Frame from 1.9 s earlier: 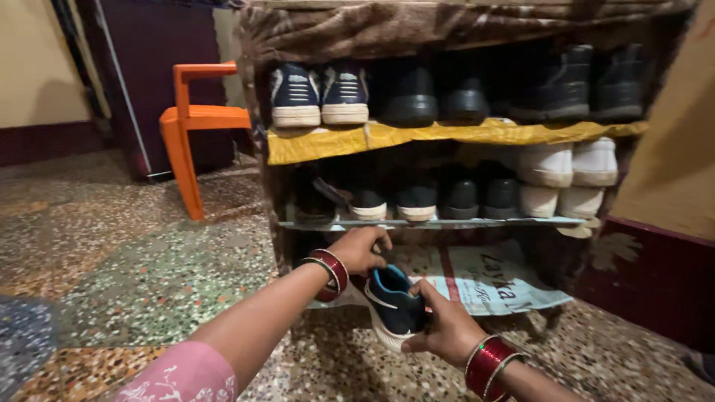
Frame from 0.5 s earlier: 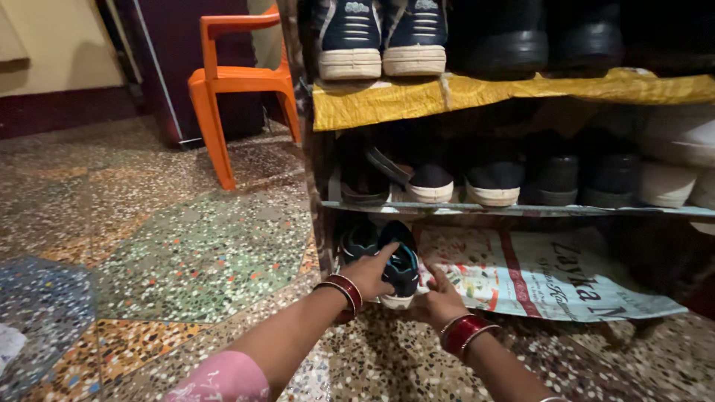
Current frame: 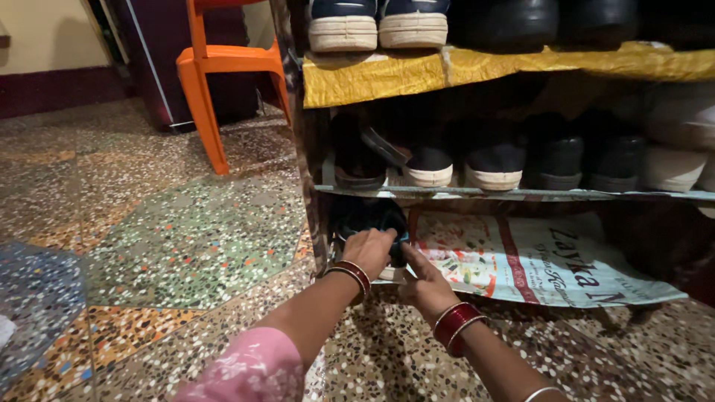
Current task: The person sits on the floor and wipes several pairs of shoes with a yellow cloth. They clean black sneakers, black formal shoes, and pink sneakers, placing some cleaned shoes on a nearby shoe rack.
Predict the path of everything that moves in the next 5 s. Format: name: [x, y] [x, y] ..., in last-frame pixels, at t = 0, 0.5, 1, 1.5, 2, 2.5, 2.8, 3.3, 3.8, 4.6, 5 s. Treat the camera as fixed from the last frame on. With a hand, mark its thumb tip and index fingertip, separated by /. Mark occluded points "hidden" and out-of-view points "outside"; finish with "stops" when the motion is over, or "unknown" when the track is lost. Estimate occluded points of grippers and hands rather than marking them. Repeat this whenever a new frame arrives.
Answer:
left hand: [387, 257]/[386, 243] [385, 267]/[384, 241] [375, 259]/[380, 243] [463, 268]/[452, 244] [551, 307]/[542, 275] [617, 367]/[604, 322] outside/[611, 364] outside/[611, 388] outside outside outside
right hand: [405, 292]/[402, 245] [398, 297]/[405, 255] [421, 291]/[426, 249] [464, 292]/[477, 248] [540, 326]/[553, 272] [603, 385]/[613, 323] outside/[629, 367] outside/[616, 394] outside outside outside

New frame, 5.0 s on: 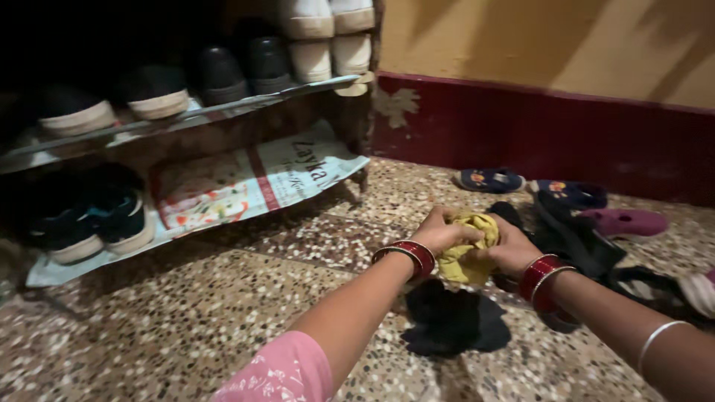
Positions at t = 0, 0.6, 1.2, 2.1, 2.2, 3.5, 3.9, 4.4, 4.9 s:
yellow cloth: [468, 246] [647, 268] outside [692, 329] [686, 324] hidden hidden hidden hidden
blue plastic mug: hidden outside outside [696, 378] [695, 370] [688, 355] stops
left hand: [478, 235]/[462, 218] [649, 274]/[623, 247] outside [672, 337]/[658, 301] [663, 332]/[651, 298] [668, 362]/[655, 352] [674, 364]/[667, 355] [694, 370]/[667, 358] [673, 392]/[658, 367]
right hand: [467, 254]/[466, 221] [643, 271]/[637, 243] outside [688, 359]/[705, 333] [688, 353]/[697, 330] [665, 352]/[651, 337] [676, 367]/[638, 333] [674, 363]/[643, 329] [660, 360]/[642, 346]

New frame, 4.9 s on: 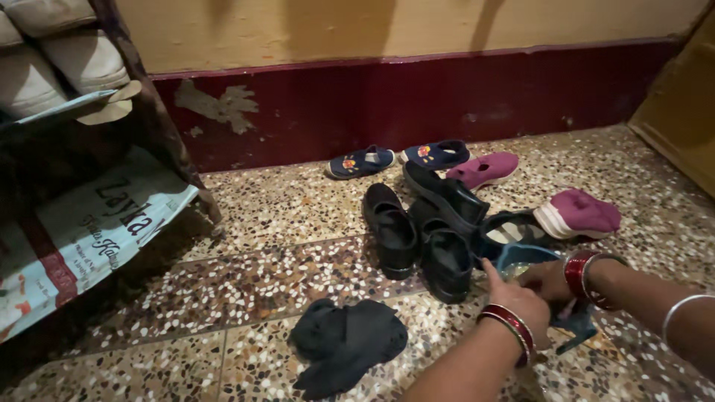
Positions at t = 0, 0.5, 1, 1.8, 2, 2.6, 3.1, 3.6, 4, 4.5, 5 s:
yellow cloth: hidden hidden [575, 265] [562, 240] [566, 236] [566, 274] [577, 252] [570, 276] [554, 268] [555, 270] [574, 275]
left hand: [544, 339]/[530, 314] [542, 325]/[535, 282] [595, 307]/[544, 229] [574, 262]/[544, 222] [591, 259]/[548, 215] [573, 274]/[552, 252] [594, 283]/[570, 262] [563, 309]/[577, 242] [546, 280]/[544, 266] [554, 289]/[550, 266] [554, 280]/[567, 253]
right hand: [531, 304]/[517, 291] [540, 285]/[528, 271] [572, 247]/[558, 236] [580, 227]/[549, 254] [573, 221]/[537, 240] [552, 237]/[542, 244] [550, 248]/[548, 266] [555, 300]/[562, 292] [560, 300]/[570, 293] [563, 287]/[574, 279] [562, 294]/[571, 294]

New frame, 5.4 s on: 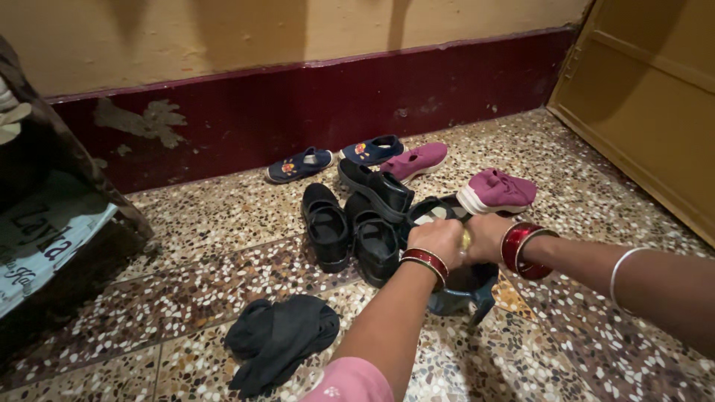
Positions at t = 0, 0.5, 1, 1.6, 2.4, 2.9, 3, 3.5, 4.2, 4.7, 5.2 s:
yellow cloth: [465, 240] [466, 239] [487, 234] [467, 239] [468, 240] [470, 206] [471, 205] [468, 241] [472, 234] [398, 183] [308, 247]
left hand: [458, 254]/[451, 241] [464, 256]/[455, 237] [466, 241]/[475, 217] [455, 247]/[450, 240] [474, 253]/[459, 246] [458, 253]/[491, 201] [462, 251]/[489, 203] [458, 248]/[456, 236] [479, 250]/[465, 236] [406, 203]/[394, 190] [314, 248]/[315, 254]
right hand: [462, 262]/[471, 243] [478, 249]/[468, 232] [469, 255]/[487, 251] [463, 262]/[473, 246] [480, 246]/[463, 226] [474, 234]/[483, 239] [473, 253]/[490, 243] [463, 258]/[469, 247] [480, 240]/[453, 213] [405, 209]/[404, 159] [317, 268]/[322, 226]

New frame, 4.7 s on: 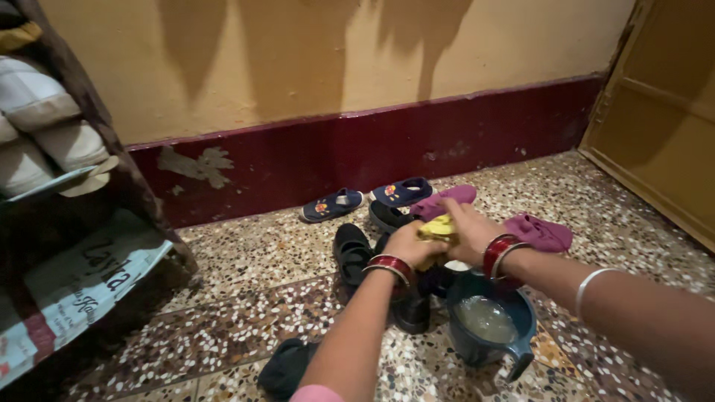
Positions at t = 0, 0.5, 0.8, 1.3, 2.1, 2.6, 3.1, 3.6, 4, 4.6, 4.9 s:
yellow cloth: [438, 228] [347, 286] [311, 332] [298, 297] [355, 289] [343, 267] [337, 271] [362, 293] [345, 269] [349, 208] [350, 235]
black strap shoe: [353, 255] [353, 255] [320, 249] [310, 299] [312, 333] stops
black strap shoe: [409, 299] [409, 299] [409, 299] [409, 299] [409, 299] [409, 299] [386, 309] [392, 324] stops
black strap shoe: [391, 217] [391, 217] [391, 217] [391, 217] [391, 217] [391, 217] [391, 217] [394, 244] [405, 250] [422, 293] [418, 282]
left hand: [446, 247]/[433, 234] [353, 288]/[353, 293] [314, 341]/[300, 344] [300, 312]/[284, 299] [358, 287]/[329, 274] [332, 273]/[329, 251] [331, 283]/[321, 264] [326, 258]/[315, 252] [313, 233]/[302, 228] [311, 164]/[312, 153] [363, 238]/[359, 222]
right hand: [445, 253]/[444, 205] [356, 308]/[361, 266] [357, 297]/[347, 268] [352, 324]/[351, 313] [466, 331]/[462, 313] [439, 273]/[444, 271] [398, 324]/[384, 315] [422, 270]/[418, 245] [426, 279]/[428, 261] [360, 243]/[360, 265] [364, 207]/[353, 224]

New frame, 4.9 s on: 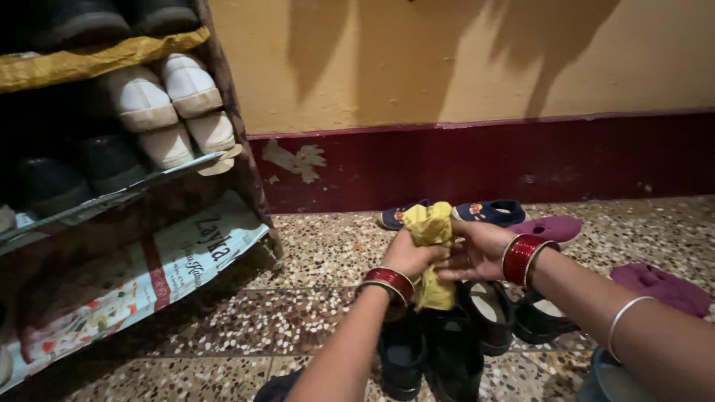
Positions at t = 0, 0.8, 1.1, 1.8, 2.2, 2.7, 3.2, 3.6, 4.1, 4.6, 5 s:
yellow cloth: [431, 246] [469, 274] [463, 281] [468, 288] [468, 293] [452, 268] [406, 325] [483, 320] [380, 298] [378, 315] [390, 279]
black strap shoe: [402, 352] [402, 352] [402, 352] [402, 352] [402, 352] [402, 352] [400, 337] [480, 344] [442, 331] stops
black strap shoe: [452, 357] [452, 357] [452, 357] [452, 357] [452, 357] [452, 357] [452, 357] [529, 337] [509, 325] stops
black strap shoe: [489, 313] [489, 313] [489, 313] [489, 313] [489, 313] [489, 313] [489, 313] [571, 319] [548, 272] stops
black strap shoe: [547, 315] [547, 315] [547, 315] [547, 315] [547, 315] [547, 315] [547, 315] [603, 295] [618, 302] stops
pink sneaker with white sole: [661, 290] [636, 288] [576, 249] [575, 248] [577, 262] [536, 247] [475, 246] [476, 251] [465, 276] [461, 362] [461, 362]
pink sneaker with white sole: [547, 230] [547, 230] [547, 230] [522, 234] [527, 246] [495, 229] [427, 236] [426, 242] [414, 275] [411, 359] [411, 359]
left hand: [447, 253]/[443, 234] [454, 256]/[454, 236] [444, 258]/[444, 244] [485, 298]/[460, 278] [472, 300]/[458, 278] [444, 250]/[448, 251] [394, 313]/[382, 308] [452, 301]/[462, 304] [362, 274]/[381, 277] [369, 295]/[377, 288] [394, 257]/[381, 239]
right hand: [451, 219]/[434, 235] [609, 293]/[626, 267] [568, 263]/[566, 235] [514, 257]/[532, 224] [526, 254]/[539, 253] [507, 228]/[517, 221] [444, 230]/[460, 225] [443, 241]/[461, 233] [433, 279]/[443, 275] [410, 292]/[419, 290] [403, 254]/[376, 263]

